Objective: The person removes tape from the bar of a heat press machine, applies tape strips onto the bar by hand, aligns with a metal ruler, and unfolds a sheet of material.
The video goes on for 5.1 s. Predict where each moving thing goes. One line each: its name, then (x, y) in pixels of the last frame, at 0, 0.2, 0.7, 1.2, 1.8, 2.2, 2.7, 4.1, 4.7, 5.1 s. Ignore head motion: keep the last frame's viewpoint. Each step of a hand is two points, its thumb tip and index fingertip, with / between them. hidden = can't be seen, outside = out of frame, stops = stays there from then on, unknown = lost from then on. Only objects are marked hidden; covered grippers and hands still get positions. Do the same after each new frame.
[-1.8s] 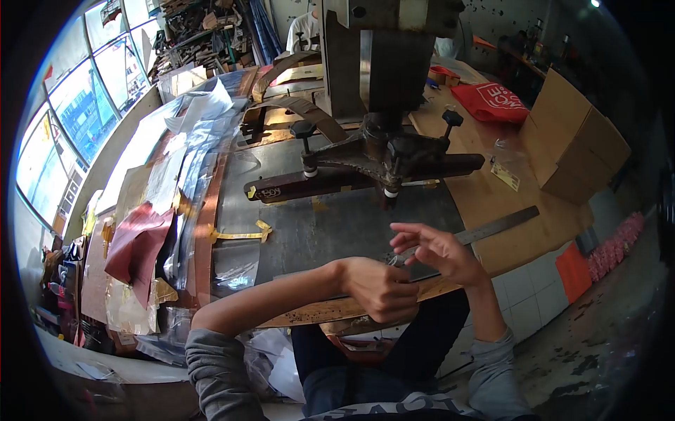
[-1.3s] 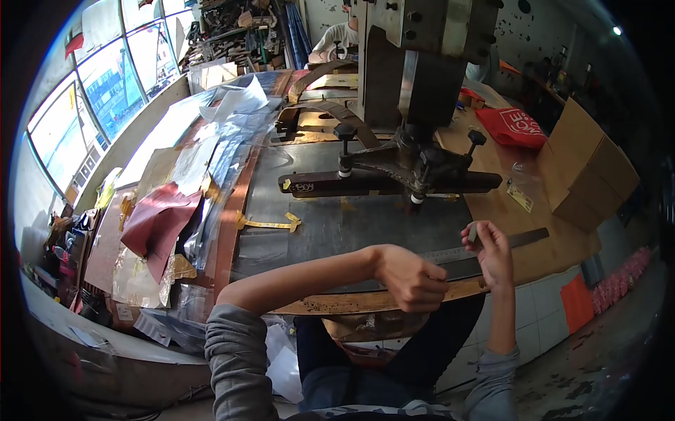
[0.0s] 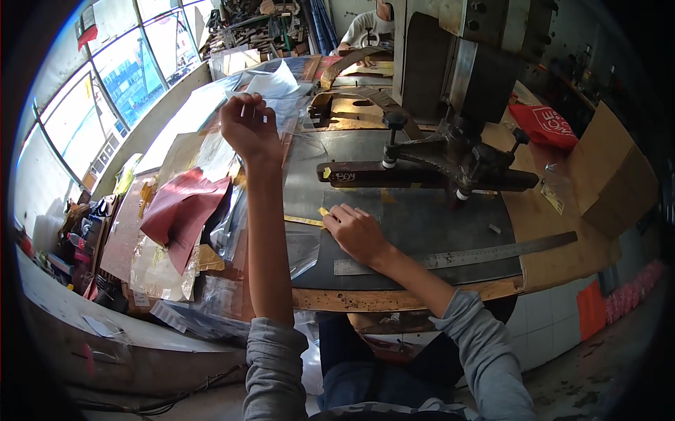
thin strip with yellow tape tabs: (306, 221) (302, 219) (278, 223) (282, 223) (319, 233) (333, 232) (328, 233) (325, 229) (367, 199) (385, 194)
left hand: (233, 97)/(244, 101) (189, 108)/(195, 109) (172, 130)/(178, 131) (112, 142)/(120, 127) (318, 216)/(318, 202) (329, 232)/(332, 207) (326, 234)/(324, 205) (307, 240)/(312, 221) (368, 205)/(364, 198) (388, 194)/(383, 188)
right hand: (334, 226)/(331, 221) (337, 222)/(335, 216) (301, 233)/(302, 227) (299, 236)/(302, 232) (356, 222)/(371, 224) (358, 225)/(363, 214) (342, 223)/(333, 210) (416, 268)/(415, 264) (429, 247)/(427, 239) (427, 240)/(424, 236)

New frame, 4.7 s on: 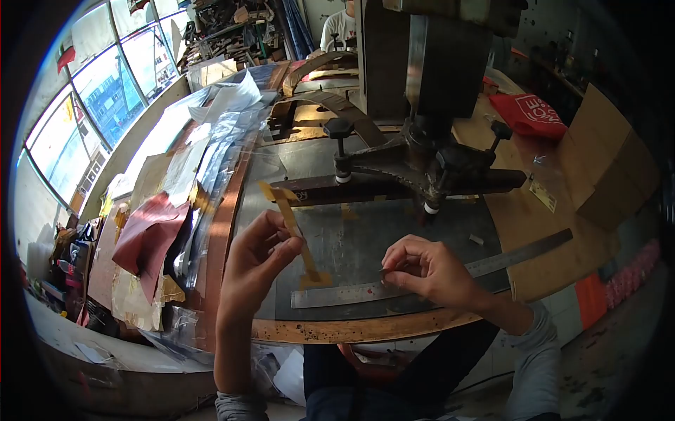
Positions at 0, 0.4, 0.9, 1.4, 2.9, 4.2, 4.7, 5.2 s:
thin strip with yellow tape tabs: (296, 234) (333, 218) (337, 236) (336, 235) (336, 237) (341, 243) stops
left hand: (299, 240)/(297, 231) (337, 217)/(332, 210) (360, 239)/(344, 226) (358, 237)/(344, 227) (361, 240)/(346, 229) (367, 245)/(351, 235) stops
right hand: (389, 276)/(387, 267) (390, 264)/(387, 259) (388, 264)/(381, 257) (388, 265)/(381, 257) (388, 264)/(383, 259) (385, 268)/(383, 261) (383, 270)/(383, 256) (386, 269)/(386, 248)

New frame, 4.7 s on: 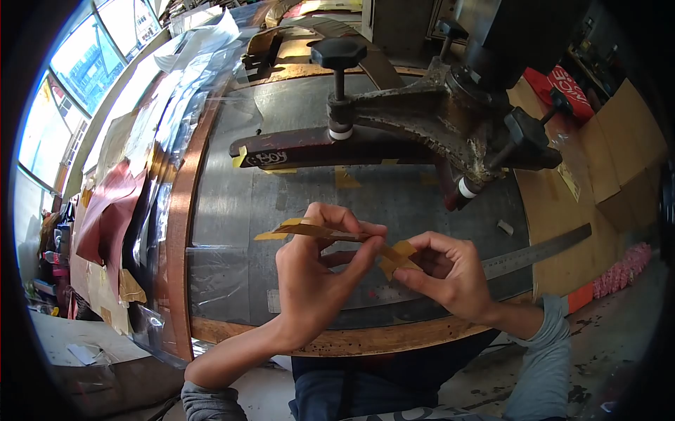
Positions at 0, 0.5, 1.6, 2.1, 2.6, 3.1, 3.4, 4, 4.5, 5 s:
thin strip with yellow tape tabs: (336, 235) (335, 234) (336, 221) (338, 221) (339, 224) (337, 226) (335, 231) (398, 264) (448, 313) (406, 246)
left hand: (375, 241)/(352, 227) (373, 240)/(350, 226) (389, 254)/(369, 222) (393, 264)/(367, 233) (393, 262)/(372, 234) (394, 261)/(371, 234) (392, 267)/(367, 219) (402, 350)/(391, 248) (383, 351)/(402, 268) (341, 265)/(362, 232)
right hand: (397, 277)/(395, 252) (400, 275)/(401, 241) (402, 269)/(407, 237) (405, 267)/(407, 233) (406, 268)/(412, 239) (403, 269)/(412, 241) (403, 275)/(412, 247) (451, 349)/(471, 255) (468, 316)/(469, 297) (463, 241)/(460, 237)

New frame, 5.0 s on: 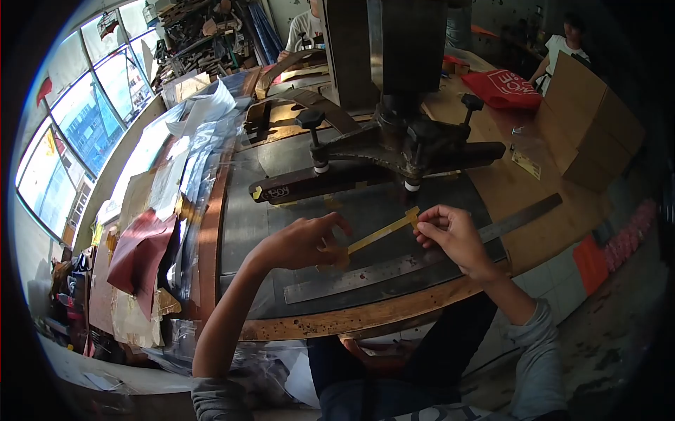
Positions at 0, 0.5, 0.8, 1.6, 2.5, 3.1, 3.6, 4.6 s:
thin strip with yellow tape tabs: (378, 235) (374, 220) (383, 217) (378, 201) (377, 190) stops
left hand: (334, 255)/(345, 230) (331, 222)/(332, 202) (366, 250)/(370, 239) (350, 210)/(361, 200) (354, 202)/(361, 194) stops
right hand: (420, 223)/(418, 222) (415, 207)/(417, 207) (415, 200)/(418, 199) (428, 195)/(425, 195) (423, 200)/(418, 196) (416, 207)/(411, 198) stops

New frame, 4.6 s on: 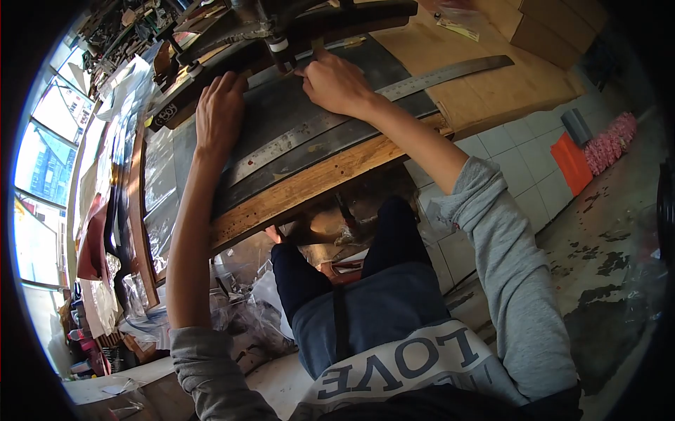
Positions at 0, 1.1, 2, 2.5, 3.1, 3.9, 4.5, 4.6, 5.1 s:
left hand: (237, 94)/(242, 84) (239, 93)/(241, 86) (254, 104)/(252, 105) (256, 103)/(255, 104) (258, 108)/(258, 106) (260, 99)/(257, 91) (258, 104)/(252, 87) stops
right hand: (309, 81)/(306, 74) (300, 76)/(298, 72) (303, 77)/(306, 70) (297, 76)/(288, 67) stops

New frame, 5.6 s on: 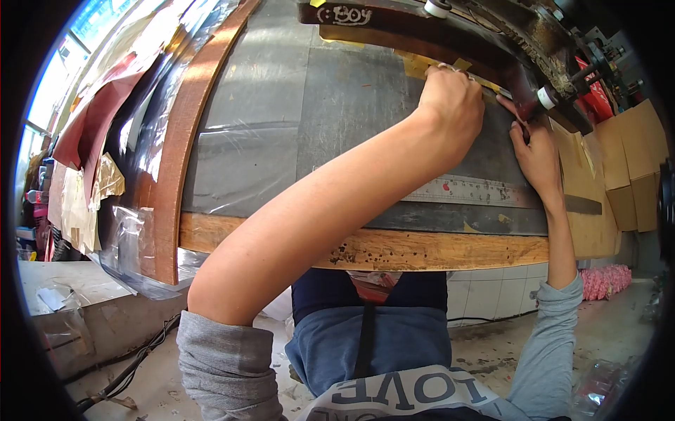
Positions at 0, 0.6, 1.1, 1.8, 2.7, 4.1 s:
left hand: (451, 111)/(451, 103) (457, 107)/(455, 94) (455, 112)/(452, 102) (461, 115)/(456, 112) (478, 103)/(490, 88) (477, 105)/(487, 91)

